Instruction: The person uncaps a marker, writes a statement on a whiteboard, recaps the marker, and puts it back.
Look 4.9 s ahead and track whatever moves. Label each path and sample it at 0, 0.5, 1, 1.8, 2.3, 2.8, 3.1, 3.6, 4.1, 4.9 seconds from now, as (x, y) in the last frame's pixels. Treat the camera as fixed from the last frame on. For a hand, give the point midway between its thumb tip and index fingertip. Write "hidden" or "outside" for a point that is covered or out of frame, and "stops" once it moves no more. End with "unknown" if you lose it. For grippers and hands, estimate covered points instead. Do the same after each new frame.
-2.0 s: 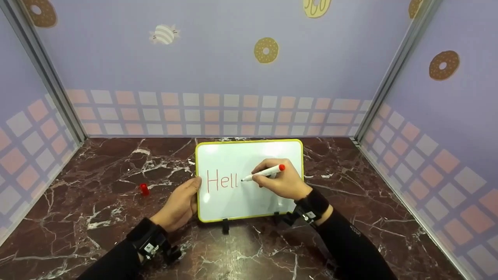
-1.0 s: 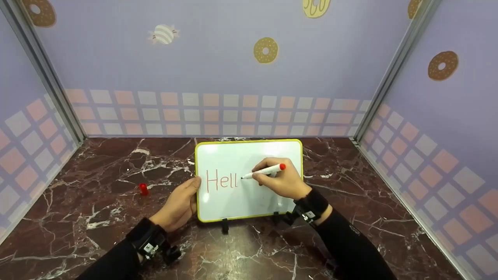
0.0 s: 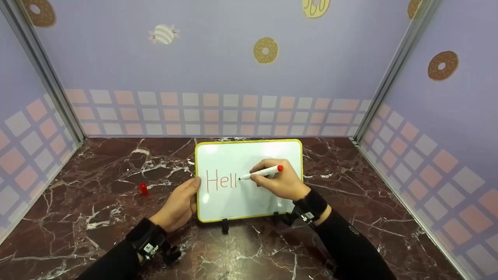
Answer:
white marker with red end: (262, 173) (261, 175) (262, 176) (265, 174) (266, 171) (266, 170) (264, 171) (263, 172) (268, 168) (276, 170)
right hand: (248, 173) (247, 175) (248, 176) (252, 174) (252, 172) (252, 171) (250, 171) (248, 172) (253, 167) (261, 169)

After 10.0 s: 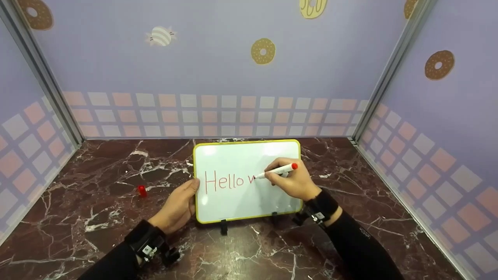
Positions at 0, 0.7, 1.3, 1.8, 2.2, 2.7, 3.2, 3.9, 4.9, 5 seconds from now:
white marker with red end: (277, 171) (278, 173) (278, 172) (281, 168) (282, 167) (286, 166) (289, 170) (287, 170) (284, 174) (284, 174)
right hand: (263, 171) (263, 174) (264, 173) (267, 168) (268, 167) (271, 166) (275, 169) (273, 169) (269, 173) (269, 174)

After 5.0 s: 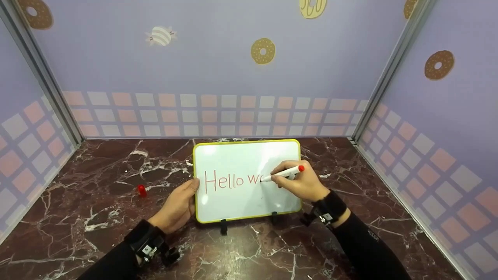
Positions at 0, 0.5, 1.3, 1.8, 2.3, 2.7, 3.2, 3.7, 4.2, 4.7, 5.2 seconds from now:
white marker with red end: (284, 173) (284, 174) (288, 170) (288, 170) (285, 170) (288, 168) (291, 168) (293, 169) stops
right hand: (269, 174) (271, 175) (275, 170) (273, 169) (270, 170) (273, 168) (275, 166) (278, 168) stops

